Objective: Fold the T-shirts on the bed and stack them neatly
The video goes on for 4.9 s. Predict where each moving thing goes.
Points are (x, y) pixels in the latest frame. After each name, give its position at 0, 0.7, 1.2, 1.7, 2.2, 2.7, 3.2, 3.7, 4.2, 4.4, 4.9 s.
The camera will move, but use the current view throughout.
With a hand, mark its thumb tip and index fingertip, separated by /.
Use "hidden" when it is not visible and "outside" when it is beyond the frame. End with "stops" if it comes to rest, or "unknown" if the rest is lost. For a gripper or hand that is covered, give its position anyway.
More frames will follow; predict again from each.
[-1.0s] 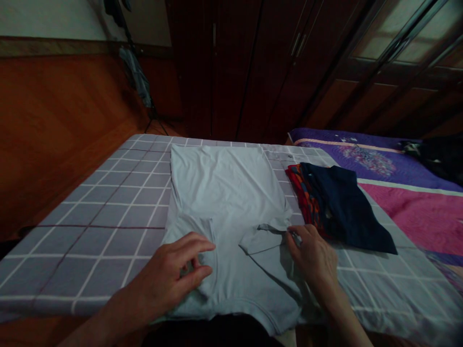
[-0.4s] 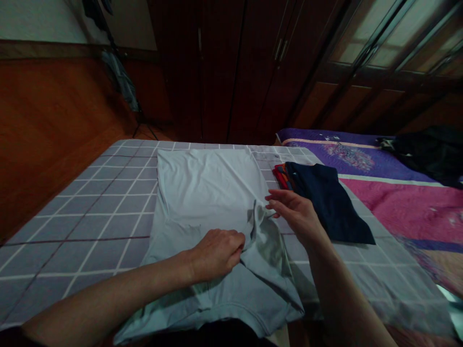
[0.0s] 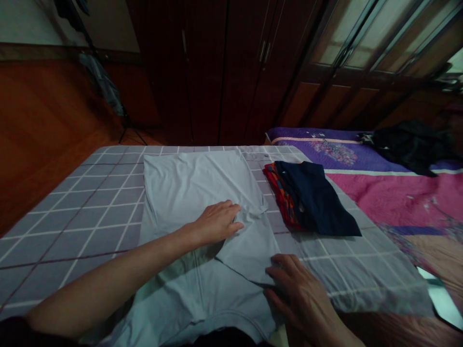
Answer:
light blue T-shirt: (199, 233) (205, 240) (210, 233) (207, 232) (204, 236) (202, 236) (200, 240) (196, 230) (198, 182) (199, 186) (201, 187)
left hand: (241, 226)/(238, 217) (260, 211)/(268, 210) (165, 230)/(171, 226) (141, 235)/(143, 235) (147, 270)/(162, 241) (107, 345)/(144, 331) outside/(141, 344) (97, 296)/(125, 276) (154, 148)/(156, 155) (158, 159)/(159, 159) (154, 155)/(150, 148)
right hand: (276, 285)/(267, 275) (318, 295)/(318, 288) (246, 312)/(234, 306) (184, 310)/(167, 311) (196, 321)/(176, 298) (300, 324)/(286, 292) (287, 314)/(262, 304) (277, 254)/(268, 263) (229, 145)/(233, 150) (229, 153)/(234, 156) (234, 151)/(236, 152)

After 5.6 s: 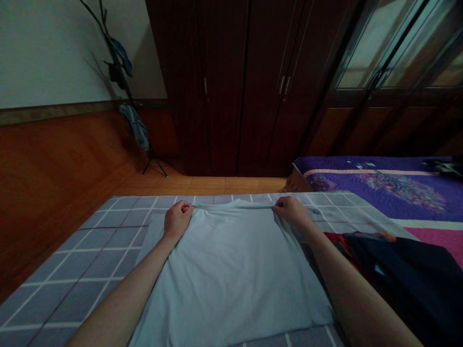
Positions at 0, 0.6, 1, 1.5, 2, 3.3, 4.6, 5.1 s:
light blue T-shirt: (231, 268) (227, 268) (222, 265) (222, 266) (226, 265) (222, 274) (209, 278) (214, 289)
left hand: (190, 206)/(190, 208) (210, 224)/(210, 209) (196, 217)/(196, 205) (160, 218)/(157, 220) (157, 216)/(155, 218) (145, 237)/(147, 226) (112, 332)/(110, 324) unknown
right hand: (275, 206)/(276, 208) (247, 221)/(250, 204) (234, 231)/(236, 210) (238, 227)/(240, 207) outside outside (331, 305)/(324, 301) (370, 337)/(347, 312)

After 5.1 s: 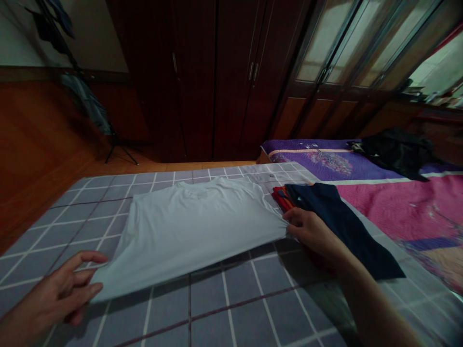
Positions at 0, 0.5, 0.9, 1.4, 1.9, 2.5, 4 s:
light blue T-shirt: (199, 229) (193, 255) (195, 254) (205, 248) (201, 248) (193, 246) (181, 251)
right hand: (290, 229)/(282, 222) (249, 253)/(241, 230) (246, 246)/(251, 218) (238, 259)/(238, 224) (227, 238)/(222, 217) (210, 207)/(209, 194) (230, 218)/(232, 215)

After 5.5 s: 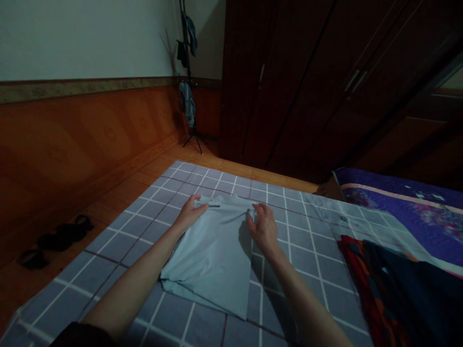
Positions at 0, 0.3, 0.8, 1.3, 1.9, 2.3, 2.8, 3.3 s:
light blue T-shirt: (213, 253) (215, 245) (217, 249) (219, 249) (219, 251) (218, 250) (222, 252) (223, 256)
right hand: (251, 219)/(250, 210) (225, 313)/(219, 309) (251, 316)/(242, 318) (251, 318)/(243, 322) (250, 319)/(242, 322) (241, 321)/(241, 326) (232, 319)/(241, 326) (238, 312)/(238, 318)

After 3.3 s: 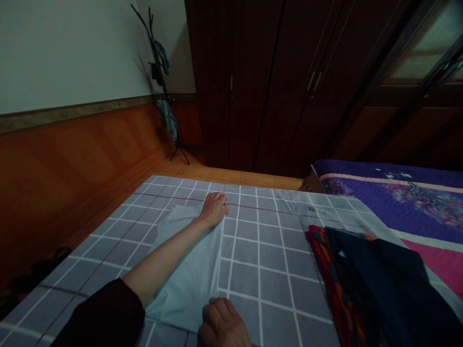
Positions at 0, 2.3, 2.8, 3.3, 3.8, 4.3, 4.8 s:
left hand: (229, 207)/(228, 203) (161, 219)/(161, 220) (165, 219)/(162, 211) (167, 220)/(164, 206) (173, 228)/(171, 214) (158, 260)/(154, 257) (153, 275)/(155, 264)

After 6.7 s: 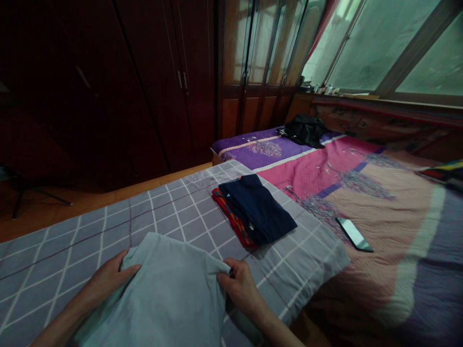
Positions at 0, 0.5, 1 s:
light blue T-shirt: (166, 294) (212, 236) (256, 208)
left hand: (141, 262)/(141, 257) (177, 202)/(176, 197) unknown
right hand: (220, 275)/(218, 278) (267, 237)/(265, 237) (289, 210)/(290, 212)

